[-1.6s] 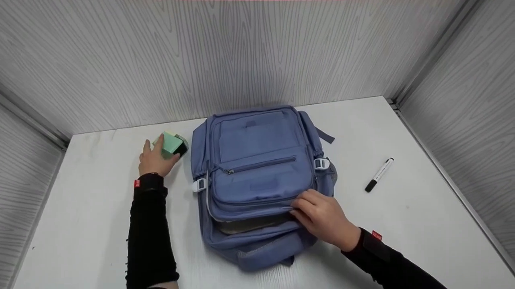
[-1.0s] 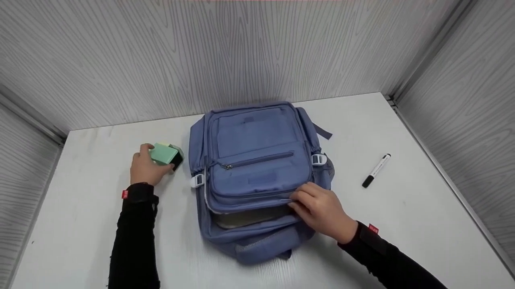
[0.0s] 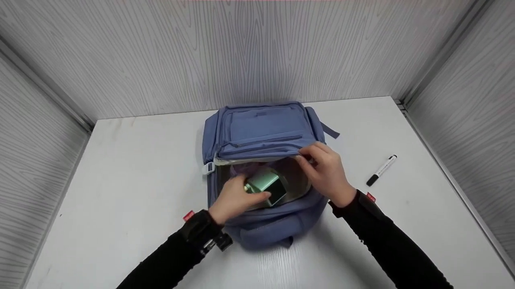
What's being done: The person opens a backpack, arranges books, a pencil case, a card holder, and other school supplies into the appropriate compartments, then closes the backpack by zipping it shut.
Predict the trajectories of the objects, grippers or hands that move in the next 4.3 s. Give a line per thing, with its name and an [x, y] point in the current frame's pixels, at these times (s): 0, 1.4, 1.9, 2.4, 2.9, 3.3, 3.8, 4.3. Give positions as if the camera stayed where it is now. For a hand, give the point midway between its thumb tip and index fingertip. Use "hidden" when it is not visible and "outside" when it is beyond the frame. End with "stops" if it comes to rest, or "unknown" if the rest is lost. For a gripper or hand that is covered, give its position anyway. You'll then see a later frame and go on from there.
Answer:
left hand: [258, 182] [240, 201] [241, 205] [242, 208] [242, 207] [242, 207] [245, 209] [267, 215]
right hand: [295, 152] [293, 200] [318, 164] [323, 171] [314, 201] [282, 215] [264, 218] [285, 205]

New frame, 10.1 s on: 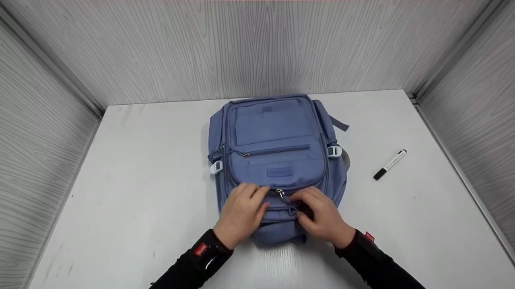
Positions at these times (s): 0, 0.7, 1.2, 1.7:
left hand: [267, 192] [252, 182] [250, 183] unknown
right hand: [289, 199] [299, 198] [334, 181] unknown

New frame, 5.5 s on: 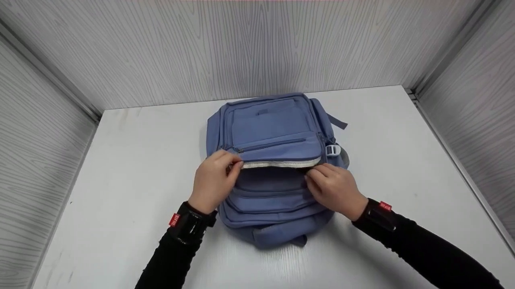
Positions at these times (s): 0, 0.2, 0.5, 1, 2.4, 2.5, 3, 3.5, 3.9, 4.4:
left hand: [239, 159] [240, 169] [242, 182] [245, 189] [244, 186] [244, 186] [246, 186] [251, 187] [272, 193] [270, 198]
right hand: [305, 171] [321, 159] [332, 141] [319, 133] [326, 180] [322, 184] [285, 199] [266, 202] [284, 200] [296, 184]

